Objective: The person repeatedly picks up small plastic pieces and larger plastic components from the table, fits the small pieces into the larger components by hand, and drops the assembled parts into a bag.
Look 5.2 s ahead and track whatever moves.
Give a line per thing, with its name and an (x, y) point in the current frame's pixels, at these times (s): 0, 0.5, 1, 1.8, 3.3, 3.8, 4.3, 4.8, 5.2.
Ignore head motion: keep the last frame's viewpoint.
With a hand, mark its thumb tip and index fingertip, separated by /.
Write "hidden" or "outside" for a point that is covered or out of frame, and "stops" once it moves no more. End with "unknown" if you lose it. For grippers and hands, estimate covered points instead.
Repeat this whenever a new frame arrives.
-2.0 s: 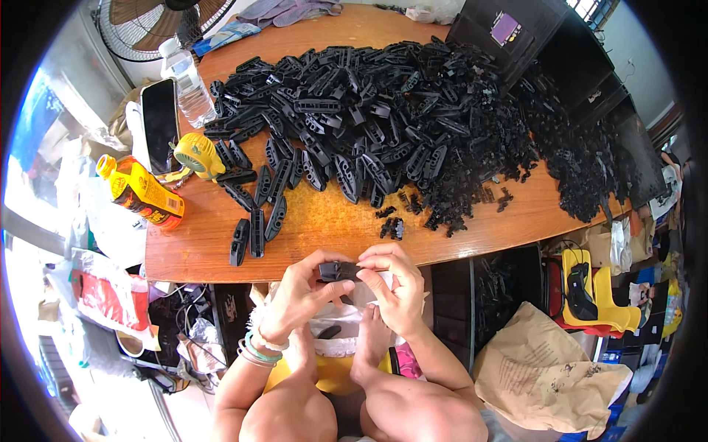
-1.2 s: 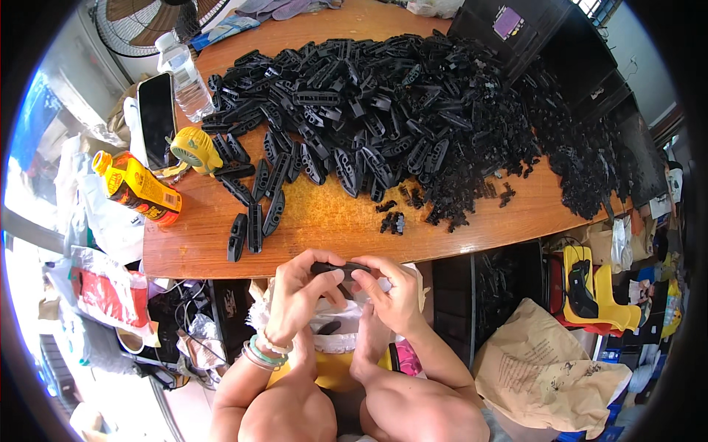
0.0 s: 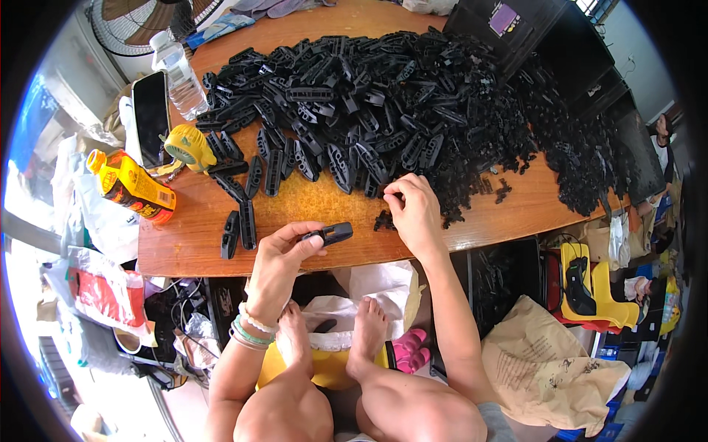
black oblong plastic housing: (327, 234) (342, 250) (330, 257) hidden hidden hidden hidden hidden hidden
black oblong plastic housing: (248, 224) (248, 224) (248, 224) (251, 212) (334, 241) hidden hidden hidden hidden
black oblong plastic housing: (230, 234) (230, 234) (230, 234) (230, 234) (230, 234) (231, 233) (326, 256) (329, 274) (333, 275)
small black plastic insert: (396, 196) (368, 219) (345, 254) hidden hidden hidden hidden hidden hidden
small black plastic insert: hidden hidden hidden hidden hidden (394, 218) (362, 238) (342, 268) hidden
left hand: (313, 238)/(319, 227) (338, 259)/(338, 243) (338, 263)/(340, 251) (264, 233)/(260, 223) (330, 249)/(318, 236) (234, 250)/(220, 237) (315, 270)/(308, 250) (340, 280)/(333, 259) (332, 279)/(325, 262)
right hand: (390, 195)/(392, 189) (376, 228)/(377, 225) (360, 263)/(355, 254) (390, 223)/(387, 214) (350, 251)/(348, 234) (391, 238)/(387, 228) (370, 247)/(375, 239) (354, 272)/(350, 262) (351, 275)/(350, 257)

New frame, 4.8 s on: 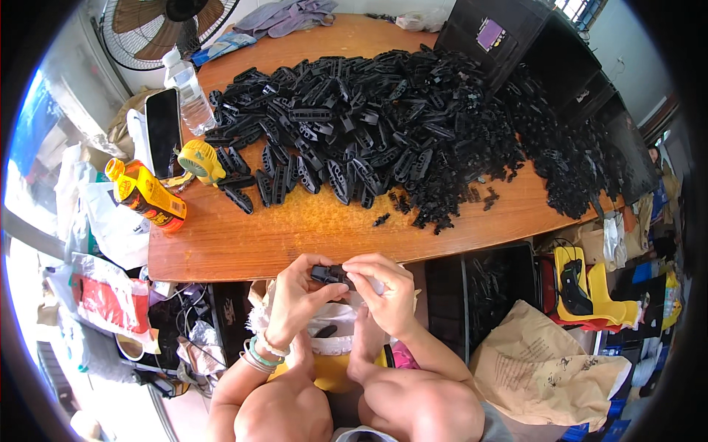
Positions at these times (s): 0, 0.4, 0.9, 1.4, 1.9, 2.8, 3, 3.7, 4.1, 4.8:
black oblong plastic housing: (238, 199) (238, 199) (239, 200) (311, 236) (333, 266) (330, 275) (333, 299) hidden hidden hidden
small black plastic insert: (382, 220) (382, 220) (382, 220) (382, 236) (349, 261) hidden hidden hidden hidden hidden
small black plastic insert: hidden hidden hidden hidden hidden hidden hidden (384, 209) (371, 225) (370, 224)
left hand: (340, 283)/(332, 264) (332, 281)/(325, 266) (249, 207)/(235, 198) (290, 250)/(293, 235) (332, 276)/(325, 258) (328, 277)/(323, 263) (277, 208)/(268, 180) (302, 175)/(285, 147) (283, 159)/(267, 135) (224, 173)/(219, 156)
right hand: (352, 274)/(348, 265) (349, 277)/(348, 261) (357, 258)/(354, 245) (387, 234)/(382, 222) (358, 261)/(358, 255) (344, 283)/(339, 267) (347, 296)/(342, 285) (387, 222)/(389, 212) (382, 233)/(382, 226) (379, 233)/(380, 229)

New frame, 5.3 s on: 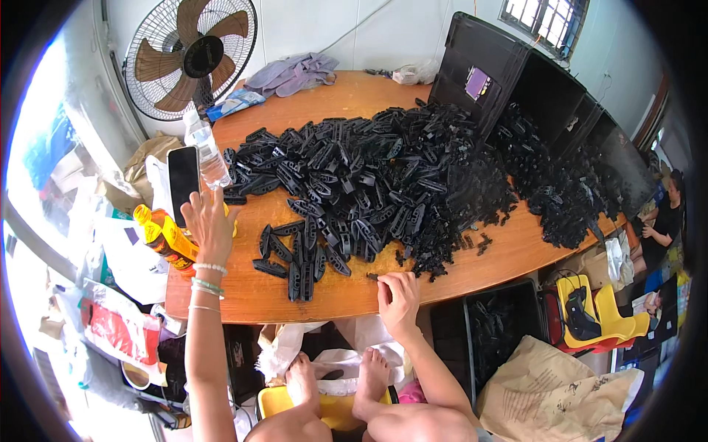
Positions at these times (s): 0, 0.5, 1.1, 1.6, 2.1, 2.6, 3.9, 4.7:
black oblong plastic housing: (281, 250) (281, 250) (281, 250) (281, 250) (281, 250) (281, 250) (284, 252) (355, 301)
small black plastic insert: (373, 276) (374, 276) (373, 276) (368, 275) (370, 274) (369, 275) (376, 275) (363, 301)
left hand: (236, 208)/(218, 190) (209, 165)/(214, 178) (264, 255)/(264, 250) (256, 255)/(257, 249) (255, 254)/(256, 249) (255, 254)/(255, 250) (290, 258)/(281, 243) (349, 315)/(342, 294)
right hand: (382, 283)/(383, 279) (383, 282)/(383, 278) (378, 282)/(381, 279) (375, 282)/(378, 278) (375, 281)/(378, 277) (375, 281)/(378, 277) (386, 282)/(387, 278) (370, 306)/(367, 297)

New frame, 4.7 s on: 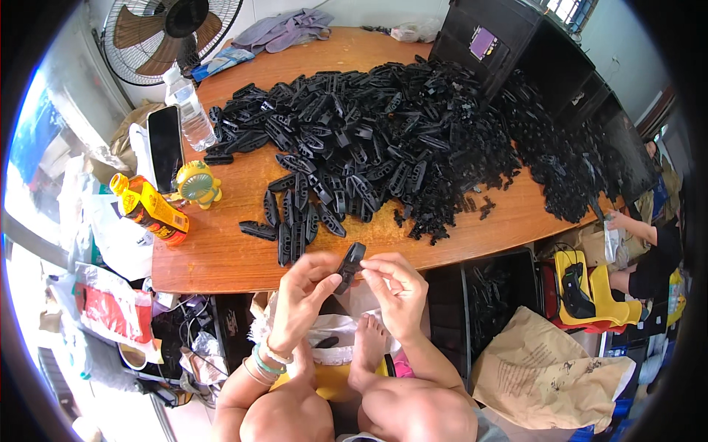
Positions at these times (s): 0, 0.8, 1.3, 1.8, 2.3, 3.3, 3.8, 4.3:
black oblong plastic housing: (350, 266) (343, 288) hidden hidden hidden hidden hidden hidden
black oblong plastic housing: (258, 230) (258, 230) (254, 222) (273, 251) (330, 279) (342, 289) (333, 283) (341, 312)
small black plastic insert: hidden hidden hidden hidden (360, 259) (349, 282) hidden hidden
left hand: (343, 282)/(335, 258) (340, 293)/(330, 282) (255, 236)/(259, 222) (267, 241)/(261, 238) (340, 292)/(331, 268) (346, 302)/(332, 280) (340, 290)/(323, 272) (307, 277)/(296, 267)
right hand: (366, 272)/(362, 263) (353, 297)/(351, 277) (415, 228)/(409, 214) (403, 214)/(404, 207) (372, 264)/(371, 252) (359, 286)/(357, 277) stops

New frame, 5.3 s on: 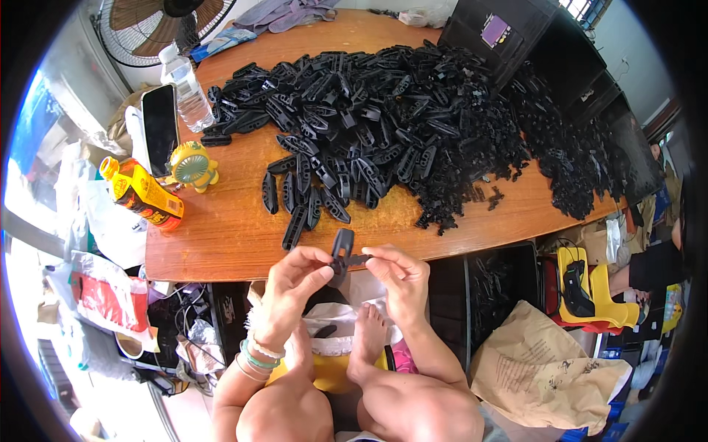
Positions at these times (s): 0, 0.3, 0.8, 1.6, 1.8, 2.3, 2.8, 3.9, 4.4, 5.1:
black oblong plastic housing: (294, 228) (294, 228) (294, 228) (295, 224) (282, 228) (303, 229) (348, 264) (346, 276) hidden hidden
black oblong plastic housing: (313, 208) (313, 208) (313, 208) (313, 208) (313, 208) (313, 208) (313, 208) (313, 208) (312, 211) (351, 268)
small black plastic insert: hidden hidden hidden hidden hidden (423, 224) (375, 261) hidden hidden hidden
small black plastic insert: hidden hidden hidden hidden hidden (418, 234) (418, 234) (418, 234) (416, 234) (364, 263)
left hand: (327, 270)/(326, 258) (341, 280)/(335, 256) (342, 277)/(340, 262) (288, 242)/(284, 226) (274, 242)/(271, 226) (290, 240)/(292, 224) (339, 275)/(339, 260) (345, 284)/(336, 269) (313, 222)/(309, 208) (349, 275)/(348, 260)
right hand: (368, 262)/(365, 247) (366, 266)/(366, 252) (366, 273)/(366, 259) (447, 226)/(452, 211) (423, 230)/(428, 218) (427, 232)/(428, 219) (378, 265)/(380, 255) (356, 285)/(358, 268) (414, 241)/(422, 237) (372, 264)/(367, 258)

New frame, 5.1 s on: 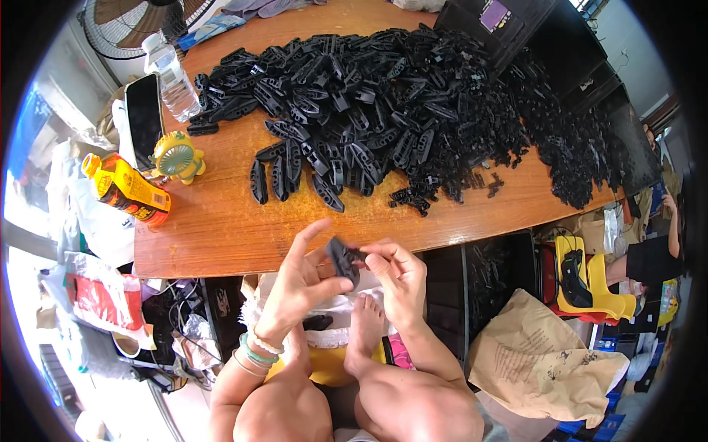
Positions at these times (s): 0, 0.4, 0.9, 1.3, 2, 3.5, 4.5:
black oblong plastic housing: (327, 193) (327, 193) (327, 193) (326, 196) (335, 247) (338, 265) hidden
black oblong plastic housing: (259, 181) (259, 181) (259, 181) (259, 181) (259, 181) (259, 181) (306, 235)
small black plastic insert: hidden hidden hidden (421, 209) (409, 228) (353, 264) hidden
left hand: (342, 269)/(340, 252) (353, 288)/(343, 264) (339, 273)/(337, 254) (313, 201)/(324, 187) (319, 242)/(332, 232) (340, 276)/(340, 260) (307, 249)/(298, 228)
right hand: (365, 256)/(360, 250) (354, 269)/(359, 263) (351, 274)/(350, 255) (411, 215)/(418, 205) (414, 232)/(412, 217) (358, 274)/(358, 257) (401, 232)/(398, 222)

